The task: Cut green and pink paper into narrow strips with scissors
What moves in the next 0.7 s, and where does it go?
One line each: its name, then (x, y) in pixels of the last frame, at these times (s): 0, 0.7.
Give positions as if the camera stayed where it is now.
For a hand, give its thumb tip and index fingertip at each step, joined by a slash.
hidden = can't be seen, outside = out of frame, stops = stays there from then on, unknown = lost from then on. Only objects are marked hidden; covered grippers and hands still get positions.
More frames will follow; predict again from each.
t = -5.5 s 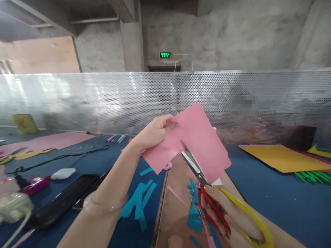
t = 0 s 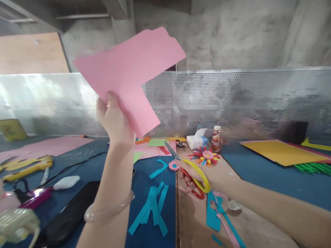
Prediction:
pink paper sheet: (128, 74) (119, 71)
left hand: (114, 91)/(117, 90) (106, 90)/(109, 86)

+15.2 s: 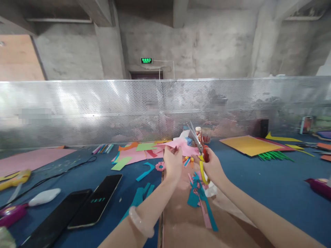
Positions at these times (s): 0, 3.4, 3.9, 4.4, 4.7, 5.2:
pink paper sheet: (181, 145) (114, 155) stops
red and yellow handled scissors: (201, 152) (164, 173) stops
left hand: (180, 147)/(176, 147) (135, 143)/(147, 158) (138, 146)/(147, 162) (138, 145)/(147, 160) (137, 144)/(147, 160) (135, 145)/(147, 160)
right hand: (192, 157)/(199, 153) (157, 170)/(159, 182) (155, 169)/(156, 178) unknown

